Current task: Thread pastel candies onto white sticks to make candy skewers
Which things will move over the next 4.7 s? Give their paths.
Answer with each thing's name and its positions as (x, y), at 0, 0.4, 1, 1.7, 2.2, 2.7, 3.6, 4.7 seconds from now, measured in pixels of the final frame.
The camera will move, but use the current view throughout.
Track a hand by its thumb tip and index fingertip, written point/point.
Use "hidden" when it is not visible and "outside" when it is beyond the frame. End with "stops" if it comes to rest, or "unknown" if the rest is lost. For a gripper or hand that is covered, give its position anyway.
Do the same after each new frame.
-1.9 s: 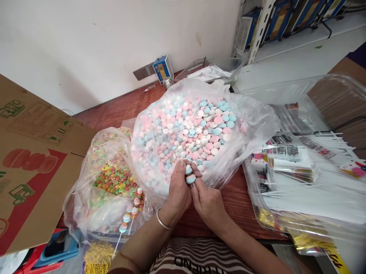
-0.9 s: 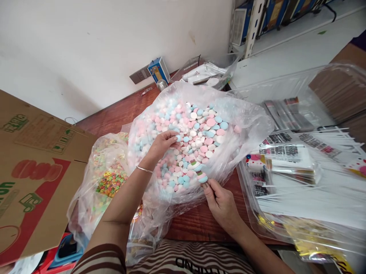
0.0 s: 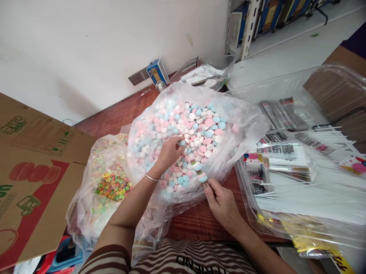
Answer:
white stick with blue candies: (200, 173) (199, 173) (200, 173) (199, 175) (187, 194) (182, 202) (173, 202) (172, 198)
blue and white candy: hidden hidden hidden (183, 157) (163, 184) (163, 189) (159, 193) (157, 191)
left hand: (181, 146)/(185, 141) (177, 146)/(180, 140) (184, 144)/(187, 145) (186, 159)/(181, 153) (173, 186)/(170, 174) (169, 189)/(169, 179) (160, 183)/(164, 184) (160, 188)/(162, 174)
right hand: (204, 185)/(205, 193) (204, 185)/(205, 194) (204, 184)/(205, 193) (203, 189)/(203, 197) (191, 211)/(196, 223) (186, 217)/(194, 233) (181, 217)/(182, 228) (180, 222)/(182, 224)

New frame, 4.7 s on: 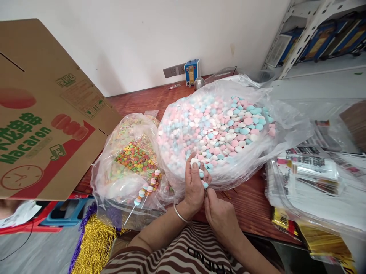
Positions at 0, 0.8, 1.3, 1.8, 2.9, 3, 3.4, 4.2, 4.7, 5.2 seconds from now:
white stick with blue candies: (201, 176) (194, 173) (127, 181) (139, 187) stops
white stick for pastel candy skewer: hidden hidden hidden hidden (224, 184) (222, 183) (229, 177) (241, 167) (235, 170) (238, 169)
blue and white candy: (195, 163) (187, 162) (129, 176) hidden (145, 179) stops
left hand: (198, 161)/(196, 153) (150, 183)/(155, 180) (139, 183)/(132, 185) (179, 165)/(176, 156) (224, 183)/(224, 175) (222, 183)/(222, 174) (196, 173)/(200, 171) (211, 149)/(212, 152) (213, 145)/(215, 145) (217, 150)/(220, 152)
right hand: (207, 195)/(204, 201) (199, 191)/(195, 195) (188, 220)/(184, 220) (323, 195)/(312, 195) (230, 194)/(225, 194) (228, 192)/(224, 192) (232, 191)/(223, 193) (242, 176)/(236, 171) (239, 180)/(231, 175) (242, 180)/(234, 177)

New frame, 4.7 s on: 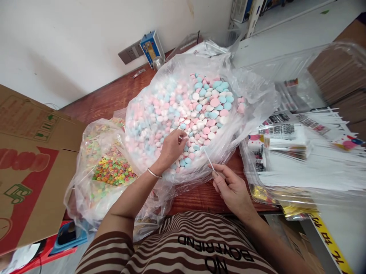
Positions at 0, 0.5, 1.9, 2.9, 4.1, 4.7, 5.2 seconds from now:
white stick for pastel candy skewer: (210, 161) (213, 160) (199, 171) (193, 176) (142, 192) stops
pink, white and blue candy: hidden hidden (187, 154) (188, 167) (140, 191) stops
left hand: (186, 139)/(187, 138) (190, 144)/(193, 146) (193, 158)/(189, 149) (190, 172)/(191, 163) (130, 184)/(133, 182) (122, 172)/(125, 169) (121, 171)/(121, 172)
right hand: (213, 173)/(208, 167) (216, 172)/(210, 168) (207, 183)/(198, 170) (197, 184)/(190, 173) (148, 197)/(144, 195) (149, 197)/(148, 194) (148, 198)/(147, 196)

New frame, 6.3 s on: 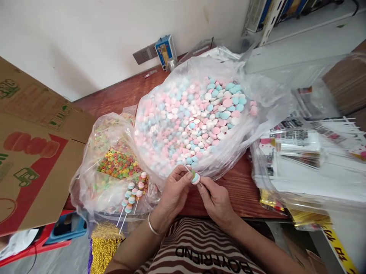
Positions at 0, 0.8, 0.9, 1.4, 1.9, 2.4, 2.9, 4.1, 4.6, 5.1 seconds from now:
white stick for pastel candy skewer: (195, 177) (216, 162) (215, 162) (212, 161) (212, 155) (205, 159) (204, 156) (164, 172) (158, 174) (141, 174)
pink, white and blue candy: (196, 179) (217, 163) (216, 163) (213, 163) (212, 157) (206, 160) (205, 159) (166, 175) (160, 176) (144, 175)
yellow candy ring: (193, 174) (215, 158) (214, 158) (211, 158) (210, 152) (203, 154) (203, 153) (164, 171) (157, 173) (141, 173)
white candy: hidden (188, 136) (190, 131) (193, 133) (197, 136) (195, 142) (199, 146) (160, 166) (153, 169) (136, 170)
green candy ring: hidden hidden hidden hidden hidden hidden hidden hidden (121, 159) (133, 163)
left hand: (193, 174)/(191, 172) (191, 138)/(190, 135) (193, 130)/(191, 130) (195, 134)/(201, 131) (201, 138)/(198, 133) (199, 148)/(195, 139) (202, 149)/(201, 143) (123, 162)/(126, 159) (121, 160)/(123, 158) (131, 165)/(131, 163)
right hand: (199, 184)/(193, 186) (221, 169)/(219, 177) (219, 168)/(218, 177) (218, 169)/(214, 176) (217, 165)/(212, 167) (212, 168)/(208, 174) (209, 166)/(204, 170) (167, 182)/(169, 188) (162, 182)/(164, 188) (147, 180)/(151, 188)

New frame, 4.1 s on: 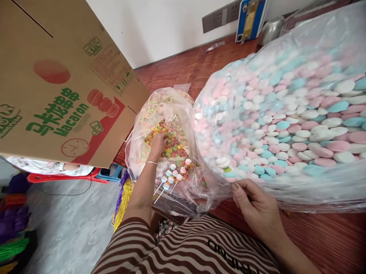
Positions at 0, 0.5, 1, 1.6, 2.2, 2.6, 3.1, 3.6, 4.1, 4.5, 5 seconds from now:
white stick for pastel candy skewer: (228, 171) (216, 169) (197, 162) (210, 168) (224, 172) (238, 172) (259, 171) (280, 179) (315, 173) (305, 174) (312, 173)
pink, white and blue candy: (230, 176) (219, 173) (200, 165) (213, 172) (226, 176) (242, 179) (261, 177) (282, 184) (318, 181) (308, 181) (314, 183)
yellow candy ring: (227, 170) (215, 168) (196, 161) (210, 167) (223, 171) hidden hidden hidden (315, 172) (312, 174) (309, 176)
white candy: (223, 162) (211, 162) (192, 156) (205, 161) (219, 164) (233, 165) (256, 161) (279, 170) (312, 162) (303, 163) (310, 164)
green candy ring: hidden (168, 137) (185, 147) (197, 155) (216, 158) (230, 159) (254, 153) (281, 153) (310, 153) (300, 155) (308, 154)
left hand: (167, 140)/(170, 138) (169, 138)/(169, 136) (184, 148)/(181, 145) (195, 155)/(194, 146) (216, 155)/(214, 154) (232, 152)/(230, 154) (256, 145)/(261, 152) (288, 156)/(288, 169) (278, 129)/(286, 123) (291, 114)/(300, 111) (290, 122)/(297, 116)
right hand: (232, 186)/(231, 192) (222, 181)/(220, 188) (204, 172)/(205, 181) (218, 180)/(215, 187) (233, 187)/(227, 191) (244, 187)/(243, 197) (268, 193)/(259, 184) (282, 190)/(269, 187) (324, 196)/(309, 198) (318, 197)/(303, 196) (325, 198)/(307, 196)

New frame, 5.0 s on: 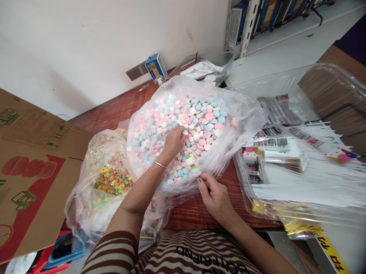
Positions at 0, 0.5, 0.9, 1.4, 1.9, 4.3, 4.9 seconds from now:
white stick for pastel candy skewer: (193, 167) (180, 179) (175, 185) (172, 185) (174, 183) (116, 233) (116, 233)
pink, white and blue candy: (196, 172) (190, 179) (188, 183) (187, 184) (187, 181) hidden hidden
yellow candy ring: (190, 170) (187, 173) (185, 177) (183, 178) (184, 176) hidden hidden
white candy: (190, 161) (183, 168) (180, 172) (179, 173) (180, 171) hidden hidden
green candy ring: (188, 156) (180, 163) (177, 167) (175, 168) (176, 166) hidden hidden
white candy: (185, 132) (174, 159) (171, 160) (171, 160) (173, 162) hidden hidden
left hand: (185, 136)/(187, 131) (177, 164)/(177, 153) (176, 165)/(173, 155) (174, 164)/(173, 155) (177, 166)/(176, 158) (126, 195)/(128, 188) (168, 188)/(171, 185)
right hand: (200, 180)/(197, 182) (194, 187)/(191, 189) (192, 191)/(189, 194) (190, 191)/(190, 197) (191, 188)/(188, 193) (295, 176)/(284, 173) (296, 162)/(287, 160)

